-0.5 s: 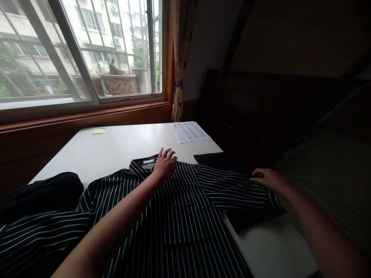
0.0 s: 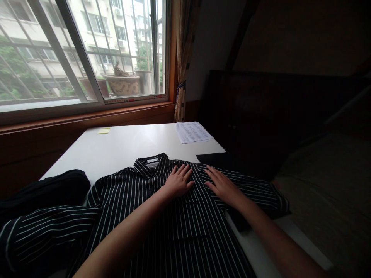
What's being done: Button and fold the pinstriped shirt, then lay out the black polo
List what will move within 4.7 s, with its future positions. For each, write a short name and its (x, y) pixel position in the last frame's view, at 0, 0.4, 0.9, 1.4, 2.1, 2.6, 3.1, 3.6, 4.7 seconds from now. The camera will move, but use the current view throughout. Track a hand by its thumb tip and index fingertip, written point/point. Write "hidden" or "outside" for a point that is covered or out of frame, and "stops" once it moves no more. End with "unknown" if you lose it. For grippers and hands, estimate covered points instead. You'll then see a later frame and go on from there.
left hand: (194, 182)/(192, 169) (188, 173)/(187, 162) (166, 183)/(172, 180) (138, 184)/(141, 175) unknown
right hand: (207, 182)/(204, 170) (210, 187)/(209, 173) (210, 187)/(209, 174) (149, 170)/(146, 163) (145, 171)/(147, 161) (147, 166)/(149, 157) (148, 165)/(149, 157) (153, 161)/(151, 156) (173, 172)/(174, 162)

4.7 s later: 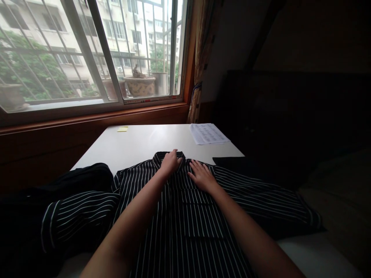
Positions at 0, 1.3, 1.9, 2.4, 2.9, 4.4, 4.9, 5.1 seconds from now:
left hand: (181, 158)/(178, 150) (194, 167)/(199, 164) (198, 174)/(196, 163) unknown
right hand: (189, 173)/(190, 163) (198, 171)/(199, 163) (210, 172)/(210, 163) (283, 190)/(283, 187) unknown

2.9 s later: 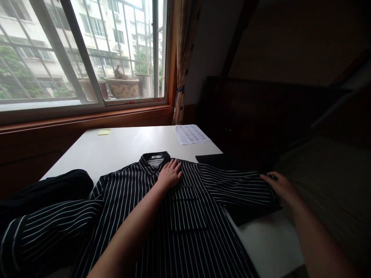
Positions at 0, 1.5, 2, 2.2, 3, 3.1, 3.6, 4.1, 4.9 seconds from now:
left hand: (182, 172)/(181, 163) (170, 215)/(174, 194) (161, 211)/(164, 192) (157, 204)/(158, 191) (175, 235)/(182, 211) (175, 238)/(182, 213) (172, 243)/(179, 217) (177, 210)/(180, 192) unknown

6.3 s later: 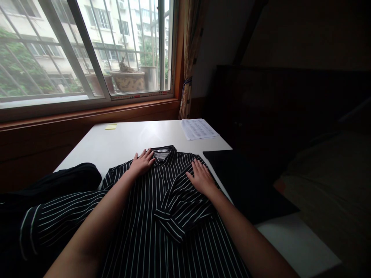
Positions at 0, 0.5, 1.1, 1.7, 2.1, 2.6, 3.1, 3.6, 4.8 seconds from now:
left hand: (154, 159)/(154, 151) (152, 156)/(151, 148) (145, 163)/(148, 159) (142, 162)/(144, 154) stops
right hand: (187, 173)/(193, 162) (188, 172)/(193, 162) (173, 162)/(174, 154) (177, 156)/(176, 150) (153, 157)/(152, 153) (155, 158)/(156, 151) (150, 156)/(152, 151) (153, 156)/(150, 148) (149, 159)/(147, 151)

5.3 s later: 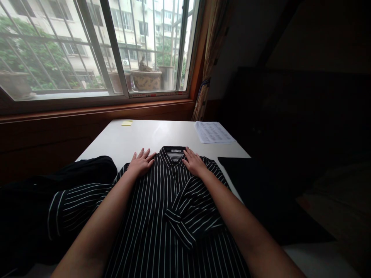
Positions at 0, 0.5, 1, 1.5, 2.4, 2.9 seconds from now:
left hand: (154, 161)/(155, 153) (162, 163)/(165, 155) (169, 161)/(166, 151) unknown
right hand: (184, 159)/(184, 151) (185, 159)/(184, 154) (182, 160)/(185, 150) (200, 151)/(201, 142) (190, 167)/(190, 156) (190, 167)/(190, 156)

